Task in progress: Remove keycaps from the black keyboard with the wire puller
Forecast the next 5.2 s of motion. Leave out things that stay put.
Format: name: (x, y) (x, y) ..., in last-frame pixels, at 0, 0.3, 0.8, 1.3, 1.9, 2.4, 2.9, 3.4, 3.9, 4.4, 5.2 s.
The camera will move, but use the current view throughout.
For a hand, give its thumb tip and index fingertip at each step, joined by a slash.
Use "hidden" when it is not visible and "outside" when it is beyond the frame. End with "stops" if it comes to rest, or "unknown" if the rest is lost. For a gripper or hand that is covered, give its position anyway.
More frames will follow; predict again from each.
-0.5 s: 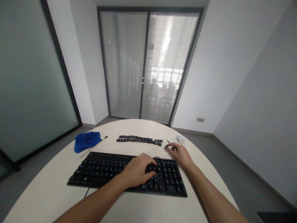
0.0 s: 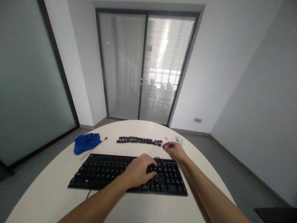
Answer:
wire keycap puller: (171, 145) (169, 144) (168, 144) (167, 144) (166, 144) (170, 141) (170, 151) (165, 154) (166, 153) (164, 154) (163, 153)
right hand: (165, 148)/(164, 146) (163, 148)/(164, 144) (162, 147)/(163, 144) (161, 146)/(163, 143) (162, 146)/(162, 143) (169, 136)/(165, 141) (165, 149)/(163, 154) (161, 153)/(157, 158) (162, 150)/(159, 158) (160, 152)/(157, 160) (161, 149)/(159, 159)

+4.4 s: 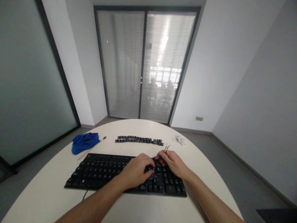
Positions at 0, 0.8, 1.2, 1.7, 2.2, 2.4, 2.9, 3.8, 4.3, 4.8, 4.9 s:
wire keycap puller: (163, 153) (162, 152) (164, 151) (163, 157) (163, 156) (164, 158) (170, 153) (177, 148) (174, 147) stops
black keycap: hidden hidden (157, 160) (153, 161) (153, 160) (150, 158) (149, 153) (169, 145) (166, 146) stops
left hand: (153, 172)/(155, 169) (154, 172)/(161, 167) (153, 169)/(159, 160) (153, 164)/(155, 162) (152, 160)/(155, 162) (151, 158)/(153, 157) (149, 153)/(148, 150) (154, 171)/(156, 166) stops
right hand: (159, 151)/(156, 159) (160, 149)/(158, 158) (163, 146)/(160, 154) (157, 157)/(153, 162) (158, 158)/(152, 160) (158, 160)/(152, 159) (159, 158)/(153, 159) (170, 146)/(171, 145) (168, 147)/(168, 144) (167, 147)/(168, 149) (167, 147)/(167, 148)

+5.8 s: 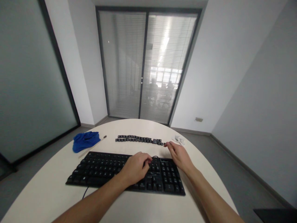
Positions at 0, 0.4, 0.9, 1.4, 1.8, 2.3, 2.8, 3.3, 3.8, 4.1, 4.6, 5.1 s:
wire keycap puller: (165, 155) (161, 159) (175, 149) (172, 150) (172, 149) (171, 148) (165, 152) (169, 152) (167, 149) stops
left hand: (147, 162)/(152, 162) (147, 162)/(149, 162) (159, 180)/(163, 166) (157, 179)/(162, 166) (157, 180)/(162, 167) (157, 180)/(162, 166) (158, 180)/(163, 167) (160, 171)/(158, 167) (162, 165)/(160, 162) (162, 163)/(162, 160) (162, 160)/(160, 161) (160, 163)/(160, 161)
right hand: (167, 144)/(164, 148) (156, 160)/(156, 160) (169, 145)/(164, 149) (163, 149)/(167, 156) (164, 146)/(168, 153) (165, 144)/(166, 152) (159, 152)/(162, 159) (163, 152)/(164, 159) (162, 148)/(162, 157) (163, 147)/(162, 157) (164, 144)/(162, 154) (163, 146)/(161, 154)

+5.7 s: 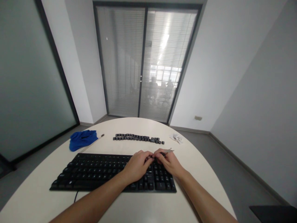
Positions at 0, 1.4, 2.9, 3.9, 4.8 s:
wire keycap puller: (163, 154) (166, 150) (167, 154) (167, 146) (177, 143)
black keycap: (153, 157) (153, 158) (151, 154) (152, 155) (169, 144)
left hand: (153, 159)/(155, 159) (153, 158)/(156, 158) (151, 156)/(151, 152) stops
right hand: (156, 153)/(154, 159) (161, 147)/(156, 153) (157, 157)/(153, 152) (161, 153)/(160, 155) (170, 146)/(170, 144)

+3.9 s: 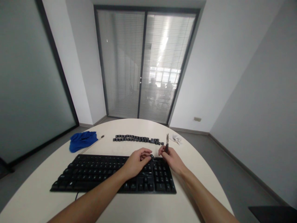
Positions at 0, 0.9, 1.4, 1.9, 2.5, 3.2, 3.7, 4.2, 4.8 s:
wire keycap puller: (167, 147) (177, 144) (175, 143) (175, 143) (174, 141) (176, 139) (164, 150) (165, 152) (165, 148)
black keycap: (152, 156) (168, 146) stops
left hand: (151, 158)/(153, 154) (153, 158)/(153, 153) (153, 159)/(153, 154) (147, 154)/(148, 150) (148, 155)/(149, 151) (150, 162)/(153, 158) (152, 168)/(154, 163) (153, 169)/(154, 164) (154, 169)/(156, 165)
right hand: (161, 154)/(160, 156) (169, 147)/(170, 145) (169, 147)/(170, 144) (170, 146)/(170, 145) (168, 144)/(170, 143) (166, 137)/(167, 138) (157, 152)/(159, 155) (158, 154)/(160, 160) (160, 148)/(160, 156)

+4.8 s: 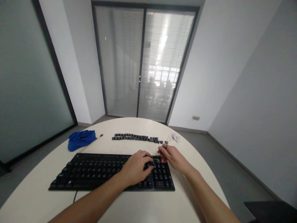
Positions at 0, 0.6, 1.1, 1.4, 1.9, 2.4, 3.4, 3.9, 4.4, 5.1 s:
wire keycap puller: (164, 146) (161, 150) (163, 150) (165, 154) (164, 151) (161, 152) (162, 155) (159, 155) (175, 142) (173, 144)
black keycap: hidden hidden hidden hidden (154, 159) (152, 159) (149, 155) (150, 153) (169, 139) (170, 143)
left hand: (153, 167)/(155, 163) (153, 167)/(155, 164) (153, 168)/(158, 162) (154, 168)/(158, 161) (154, 168)/(159, 163) (153, 163)/(154, 158) (149, 152)/(150, 155) (150, 154)/(151, 152) (150, 155)/(150, 151) (152, 157)/(152, 157)
right hand: (159, 146)/(159, 154) (156, 151)/(158, 160) (158, 151)/(161, 159) (160, 158)/(161, 160) (160, 155)/(160, 159) (156, 154)/(156, 158) (155, 158)/(152, 158) (153, 157)/(148, 151) (170, 142)/(169, 139) (171, 144)/(170, 143)

